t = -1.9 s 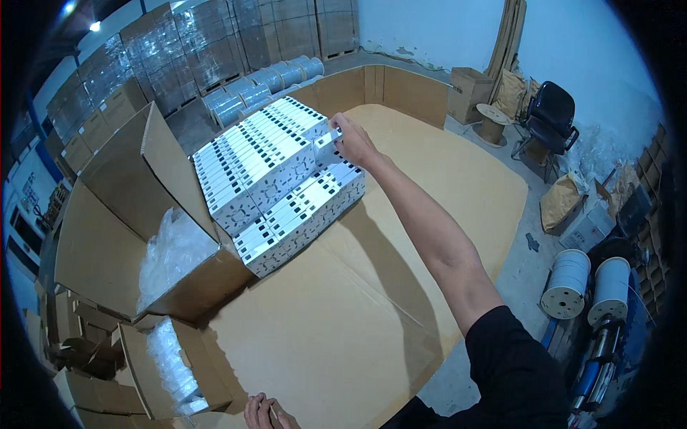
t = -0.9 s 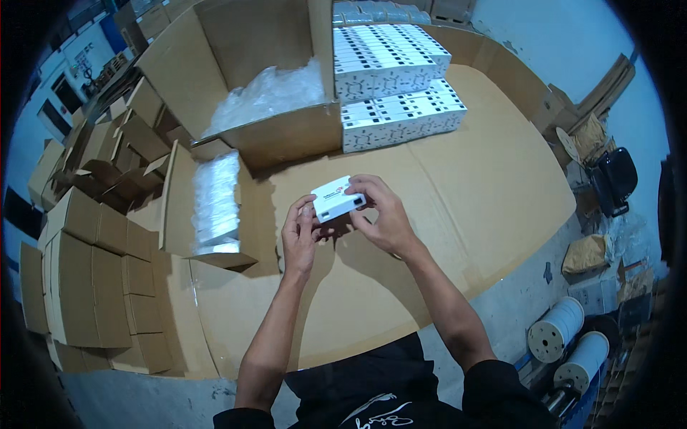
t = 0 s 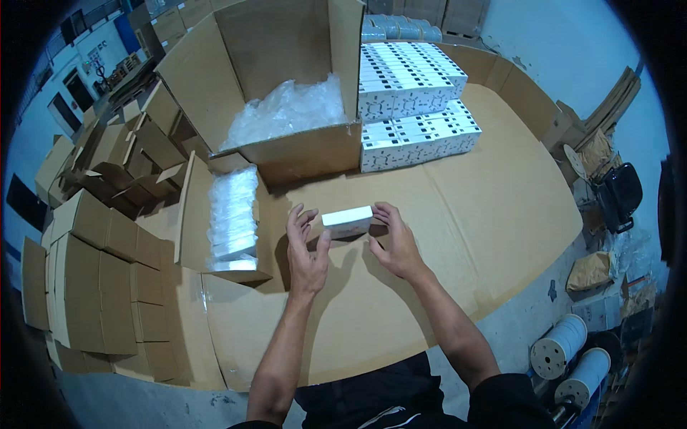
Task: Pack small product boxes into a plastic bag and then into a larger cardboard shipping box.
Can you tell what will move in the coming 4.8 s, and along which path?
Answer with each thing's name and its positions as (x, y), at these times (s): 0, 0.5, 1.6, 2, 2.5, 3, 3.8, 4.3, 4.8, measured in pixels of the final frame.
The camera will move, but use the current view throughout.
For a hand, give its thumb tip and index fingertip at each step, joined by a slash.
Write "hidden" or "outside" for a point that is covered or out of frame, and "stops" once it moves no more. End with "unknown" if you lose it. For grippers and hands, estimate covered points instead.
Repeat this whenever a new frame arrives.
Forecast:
clear plastic bag: hidden hidden (254, 87) (256, 50) (311, 191) (340, 286) (349, 303) (337, 297) (345, 296)
left hand: (328, 232)/(303, 205) (294, 78)/(285, 80) (248, 78)/(250, 75) (241, 44)/(252, 36) (269, 182)/(274, 156) (303, 280)/(313, 282) (323, 269)/(325, 274) (297, 270)/(305, 274) (334, 285)/(320, 278)
right hand: (373, 238)/(379, 206) (380, 248)/(382, 219) (375, 252)/(380, 229) (376, 249)/(379, 226) (388, 243)/(392, 229) (351, 292)/(355, 276) (376, 279)/(373, 260) (360, 285)/(360, 287) (369, 281)/(367, 282)

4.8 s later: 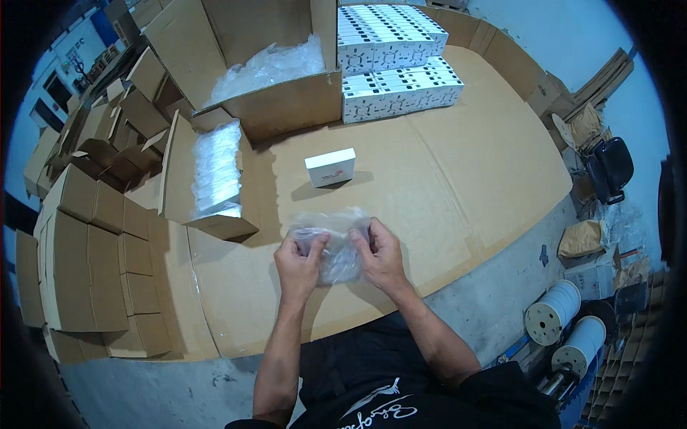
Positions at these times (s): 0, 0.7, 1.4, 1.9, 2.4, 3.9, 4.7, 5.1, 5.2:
small white product box: (331, 168) (331, 168) (331, 168) (331, 168) (331, 168) (325, 164) (331, 156) (337, 152) (345, 139)
clear plastic bag: (332, 246) (329, 246) (324, 233) (324, 231) (325, 227) (320, 223) (321, 222) stops
left hand: (320, 234)/(305, 229) (336, 238)/(311, 233) (342, 243)/(305, 219) (339, 249)/(315, 226) (338, 246)/(312, 218) (334, 240)/(309, 215) (334, 238)/(310, 218) stops
right hand: (356, 229)/(354, 231) (337, 220)/(337, 213) (327, 226)/(303, 215) (332, 232)/(301, 203) (341, 243)/(314, 214) (355, 167)/(361, 156) (365, 161)/(368, 156) (369, 155)/(372, 153) (373, 151)/(377, 148)

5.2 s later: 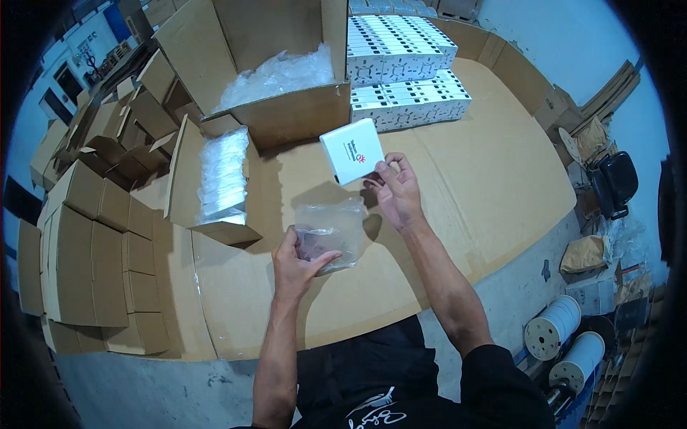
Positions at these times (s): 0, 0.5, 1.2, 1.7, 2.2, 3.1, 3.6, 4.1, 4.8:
small white product box: (352, 151) (338, 161) (338, 180) (333, 208) (322, 209) (324, 203) (338, 212) (343, 209) (330, 208)
clear plastic bag: (330, 233) (326, 233) (326, 234) (328, 234) (322, 224) (325, 201) (338, 209) (342, 210) (329, 209)
left hand: (339, 250)/(315, 232) (338, 250)/(314, 229) (335, 247)/(312, 231) (329, 239)/(308, 225) (306, 208)/(304, 204) (290, 190)/(304, 177) (322, 199)/(319, 203) (321, 199)/(310, 186) (329, 242)/(313, 214)
right hand: (380, 164)/(384, 161) (371, 170)/(375, 165) (369, 180)/(375, 175) (354, 192)/(358, 182) (349, 185)/(344, 183) (347, 180)/(336, 177) (352, 190)/(350, 184) (356, 205)/(348, 196) (350, 199)/(344, 191)

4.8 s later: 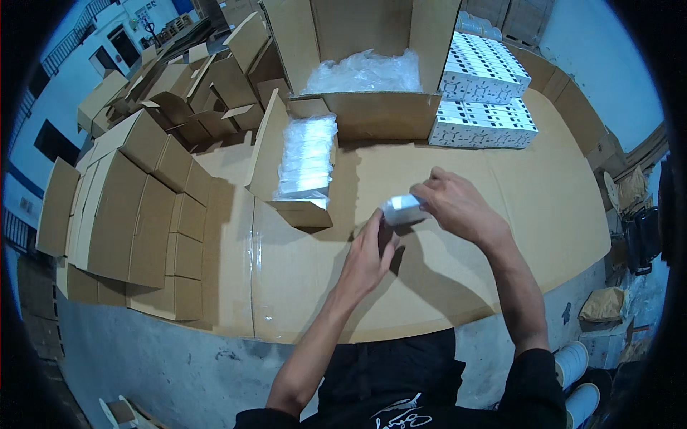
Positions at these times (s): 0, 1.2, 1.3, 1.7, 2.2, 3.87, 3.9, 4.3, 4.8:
small white product box: (405, 210) (292, 186) (289, 187) (292, 192) (301, 200) hidden hidden hidden hidden
clear plastic bag: (405, 211) (286, 188) (285, 190) (287, 192) (298, 201) hidden hidden hidden hidden
cardboard shipping box with bagged products: (299, 163) (299, 163) (299, 163) (299, 163) (299, 163) (397, 229) (397, 227) (396, 238) (402, 238)
left hand: (394, 243)/(385, 214) (352, 295)/(345, 266) (353, 295)/(346, 265) (354, 295)/(345, 266) (350, 293)/(339, 261) (355, 262)/(348, 231) (355, 258)/(348, 230) (350, 245)/(341, 231) (352, 262)/(352, 249)
right hand: (426, 206)/(421, 196) (322, 194)/(296, 175) (315, 194)/(288, 177) (325, 232)/(303, 186) (333, 238)/(303, 191) (451, 258)/(448, 243) (451, 256)/(446, 241) (424, 276)/(420, 253) (426, 284)/(418, 265)

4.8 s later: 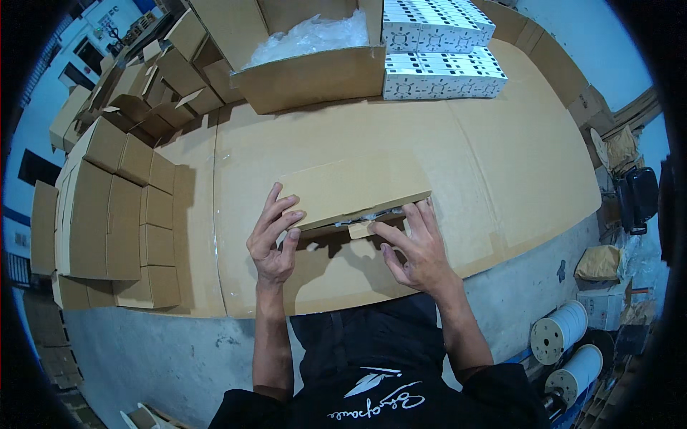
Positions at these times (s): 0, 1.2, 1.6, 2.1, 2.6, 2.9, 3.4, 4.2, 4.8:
cardboard shipping box with bagged products: (353, 197) (358, 201) (354, 199) (348, 196) (350, 194) (350, 193) (353, 190) (356, 184) (349, 180)
left hand: (302, 227)/(302, 213) (295, 226)/(301, 215) (294, 226)/(300, 215) (300, 227)/(306, 216) (300, 226)/(306, 217) (308, 227)/(307, 217) (346, 225)/(343, 215) (330, 220)/(327, 207) (318, 224)/(301, 187)
right hand: (389, 245)/(375, 225) (413, 205)/(417, 196) (413, 207)/(417, 197) (373, 230)/(372, 216) (371, 228)/(370, 221) (365, 228)/(366, 222) (366, 222)/(365, 214) (397, 206)/(392, 185) (433, 185)/(432, 157)

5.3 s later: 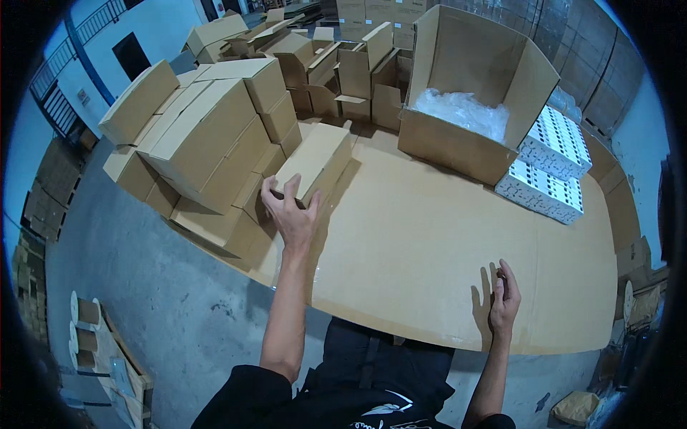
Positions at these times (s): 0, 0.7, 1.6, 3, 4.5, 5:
cardboard shipping box with bagged products: (317, 163) (301, 168) (294, 167) stops
empty cardboard shipping box: (362, 73) (362, 73) (361, 70) (370, 201) (385, 170) (387, 166)
left hand: (321, 196)/(301, 178) (305, 184)/(291, 172) (370, 52)/(355, 47) (318, 156)/(323, 151) (393, 227)/(362, 203) (391, 238)/(356, 208)
right hand: (500, 280)/(503, 263) (500, 285)/(502, 271) (485, 293)/(488, 279) (457, 233)/(459, 211) (431, 212)/(432, 205) (466, 266)/(465, 254)

